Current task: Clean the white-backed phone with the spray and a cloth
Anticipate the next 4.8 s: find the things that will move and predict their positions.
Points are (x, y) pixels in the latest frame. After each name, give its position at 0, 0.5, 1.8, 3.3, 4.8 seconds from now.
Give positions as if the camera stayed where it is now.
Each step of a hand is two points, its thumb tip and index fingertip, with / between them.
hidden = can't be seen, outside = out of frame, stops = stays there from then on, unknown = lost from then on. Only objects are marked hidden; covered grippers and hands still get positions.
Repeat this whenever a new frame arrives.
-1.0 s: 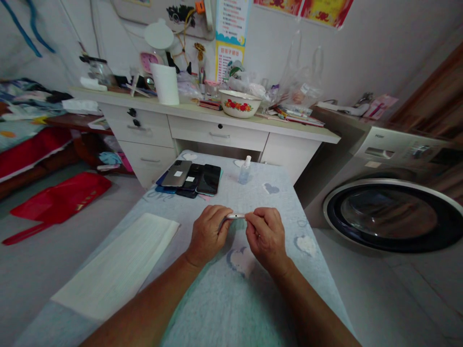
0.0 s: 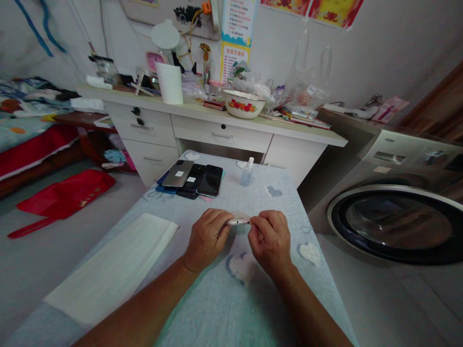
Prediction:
left hand: (229, 224)/(233, 218) (228, 224)/(233, 219) (231, 226)/(232, 222) (230, 229)/(232, 229) (224, 235)/(228, 236)
right hand: (256, 225)/(250, 223) (248, 227)/(242, 226) (258, 220)/(253, 214) (253, 220)/(247, 217) (263, 211)/(257, 210)

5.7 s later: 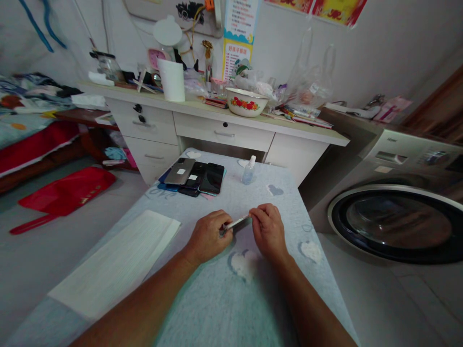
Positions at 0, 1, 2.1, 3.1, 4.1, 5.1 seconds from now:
white-backed smartphone: (238, 222) (242, 217) (242, 214) (239, 239) stops
left hand: (227, 231)/(231, 231) (228, 228)/(230, 229) (231, 220)/(230, 221) (225, 235)/(229, 234) (225, 256)/(228, 233) (223, 257)/(223, 229)
right hand: (255, 217)/(248, 214) (263, 211)/(258, 213) (268, 210)/(265, 209) (254, 218)/(249, 221) (253, 218)/(252, 222) (226, 233)/(223, 234)

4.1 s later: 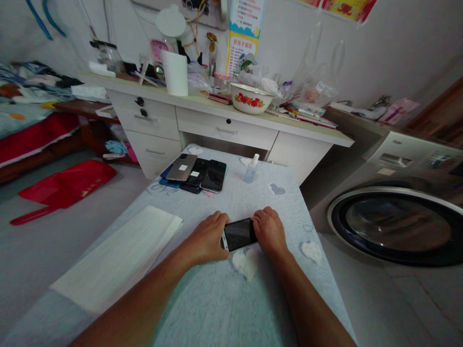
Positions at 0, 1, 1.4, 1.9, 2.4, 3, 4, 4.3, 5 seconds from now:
right hand: (255, 217)/(253, 220) (227, 231)/(225, 232) (227, 226)/(225, 226) (230, 245)/(226, 248) (225, 230)/(223, 231) (224, 238)/(222, 240) (246, 239)/(243, 243) (235, 242)/(232, 246) (240, 240)/(238, 244)

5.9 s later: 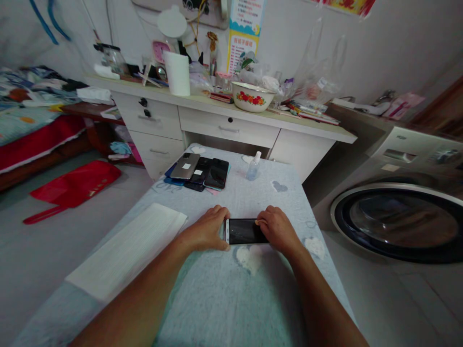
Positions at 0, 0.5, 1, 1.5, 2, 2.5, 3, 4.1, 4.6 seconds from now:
right hand: (259, 221)/(258, 224) (246, 232)/(244, 234) (254, 226)/(252, 229) (244, 228)/(242, 232) (245, 227)/(243, 230) (255, 224)/(255, 227) (242, 221)/(240, 225) (262, 220)/(261, 224) (267, 232)/(265, 237)

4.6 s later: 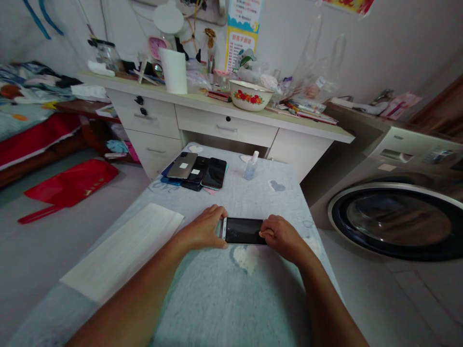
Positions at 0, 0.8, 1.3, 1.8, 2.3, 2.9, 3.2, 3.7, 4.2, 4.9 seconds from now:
white-backed smartphone: (245, 230) (243, 231) (240, 230) (239, 231) (238, 229) (235, 230) (240, 227) stops
right hand: (264, 232)/(263, 236) (252, 222)/(250, 224) (248, 229)/(246, 231) (244, 225)/(241, 227) (243, 237)/(238, 239) (238, 230)/(234, 230) (236, 240)/(232, 243) (232, 241)/(230, 244) (244, 242)/(239, 245) (233, 239)/(230, 241)

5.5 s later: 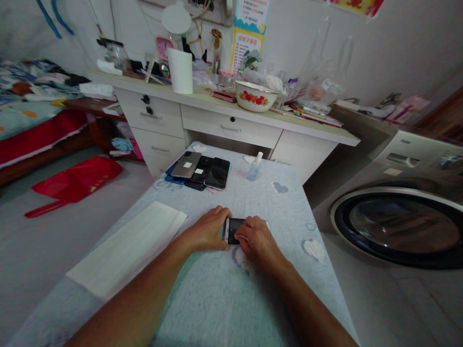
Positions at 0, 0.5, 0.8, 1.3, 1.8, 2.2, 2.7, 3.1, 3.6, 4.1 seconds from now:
left hand: (226, 247)/(231, 225) (226, 246)/(230, 224) (226, 247)/(230, 223) (226, 247)/(231, 223) (225, 246)/(230, 224) (226, 247)/(232, 207) (228, 251)/(229, 202) (227, 250)/(229, 203) (227, 250)/(231, 209) (224, 246)/(229, 223)
right hand: (238, 237)/(236, 240) (245, 225)/(242, 227) (237, 234)/(234, 236) (250, 224)/(247, 226) (257, 221)/(256, 223) (239, 218)/(237, 221) (229, 224)/(225, 225) (229, 224)/(226, 226) (230, 231)/(227, 233) (229, 228)/(227, 228)

